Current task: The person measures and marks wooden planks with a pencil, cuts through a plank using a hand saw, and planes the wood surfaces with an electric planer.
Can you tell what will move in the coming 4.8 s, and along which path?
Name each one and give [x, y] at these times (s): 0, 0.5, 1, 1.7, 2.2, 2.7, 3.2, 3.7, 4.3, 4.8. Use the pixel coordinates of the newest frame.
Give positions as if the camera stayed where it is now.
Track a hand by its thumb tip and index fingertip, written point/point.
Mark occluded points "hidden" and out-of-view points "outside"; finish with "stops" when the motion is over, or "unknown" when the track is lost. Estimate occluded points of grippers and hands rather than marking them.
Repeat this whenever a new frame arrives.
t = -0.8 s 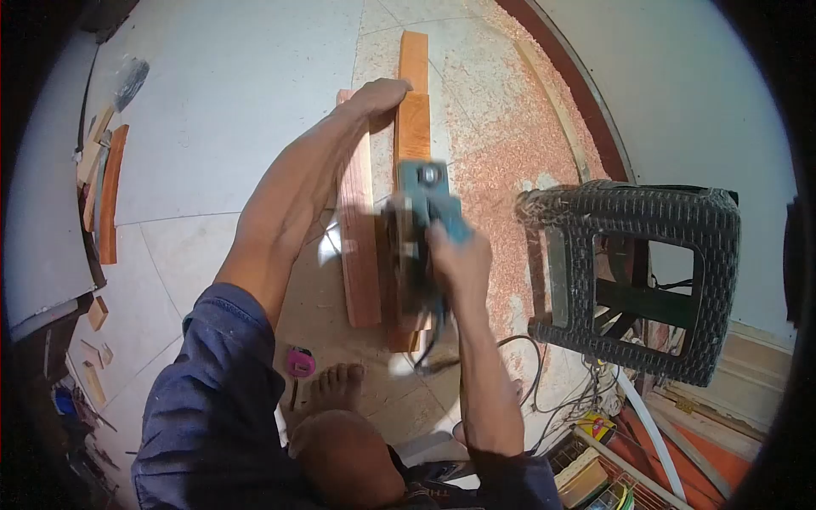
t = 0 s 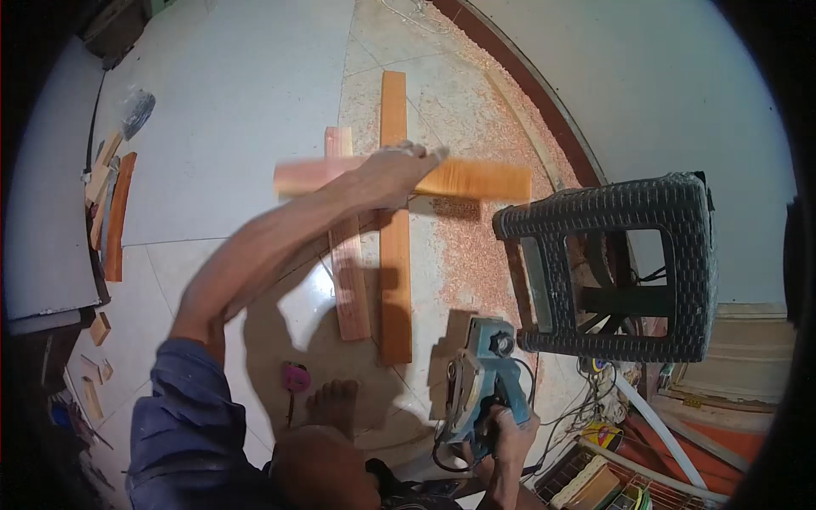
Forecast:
teal electric planer: [486, 380] [429, 372] [412, 359] [401, 204] [412, 345] [401, 218] [395, 183] [392, 108] [467, 283] [464, 359]
orange and pink wooden plank: [411, 177] [391, 222] [397, 220] [395, 224] [398, 219] [398, 214] [383, 199] [380, 185] [391, 206] [401, 219]
left hand: [403, 194]/[435, 145] [392, 238]/[412, 248] [396, 138]/[394, 113] [383, 116]/[385, 117] [382, 118]/[382, 115] [376, 106]/[379, 123] [371, 269]/[364, 251] [386, 288]/[377, 265] [415, 221]/[387, 187] [409, 225]/[387, 195]
right hand: [496, 407]/[496, 404] [435, 405]/[440, 396] [410, 394]/[417, 387] [412, 191]/[420, 211] [413, 377]/[421, 366] [412, 217]/[419, 227] [408, 165]/[413, 188] [399, 74]/[407, 90] [488, 295]/[486, 300] [480, 388]/[484, 382]

